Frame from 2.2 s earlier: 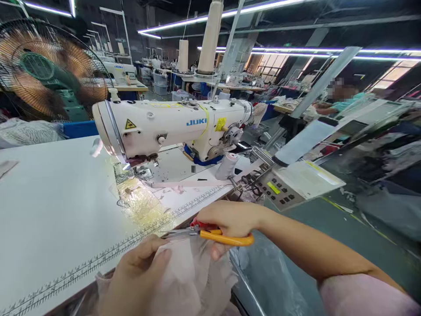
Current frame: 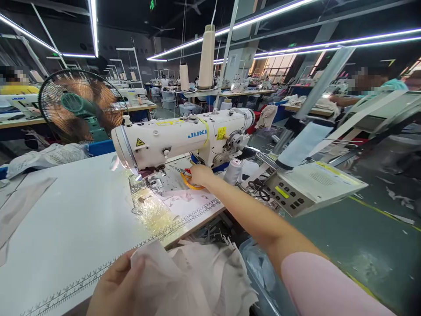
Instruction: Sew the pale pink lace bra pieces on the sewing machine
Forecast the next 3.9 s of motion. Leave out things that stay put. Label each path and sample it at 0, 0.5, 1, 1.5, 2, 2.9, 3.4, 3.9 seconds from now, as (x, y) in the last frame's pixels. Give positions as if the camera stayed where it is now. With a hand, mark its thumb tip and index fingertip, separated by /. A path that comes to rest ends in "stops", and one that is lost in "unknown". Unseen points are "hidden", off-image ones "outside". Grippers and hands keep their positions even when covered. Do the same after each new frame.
pale pink lace bra piece: (174, 281) (178, 290) outside outside outside outside outside outside
left hand: (146, 254)/(148, 249) (151, 259)/(155, 251) (154, 287)/(153, 290) (137, 294)/(151, 270) (117, 294)/(133, 285) outside unknown
right hand: (190, 183)/(194, 178) (158, 239)/(159, 229) (161, 290)/(159, 267) (166, 244)/(177, 238) (176, 247)/(179, 249) (216, 220)/(214, 224) (210, 240)/(214, 244) (295, 238)/(302, 242)

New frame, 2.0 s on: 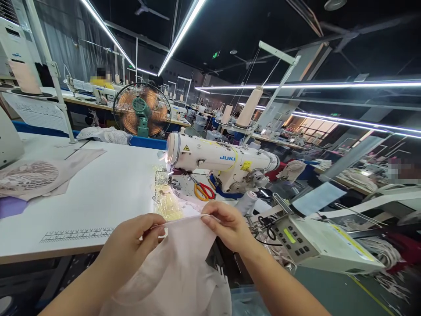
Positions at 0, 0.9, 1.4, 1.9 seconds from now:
pale pink lace bra piece: (178, 272) (166, 305) outside (185, 291)
left hand: (161, 227)/(166, 232) outside/(107, 307) unknown
right hand: (205, 217)/(204, 221) (228, 224)/(225, 226) (226, 227)/(228, 231) (292, 262)/(299, 273)

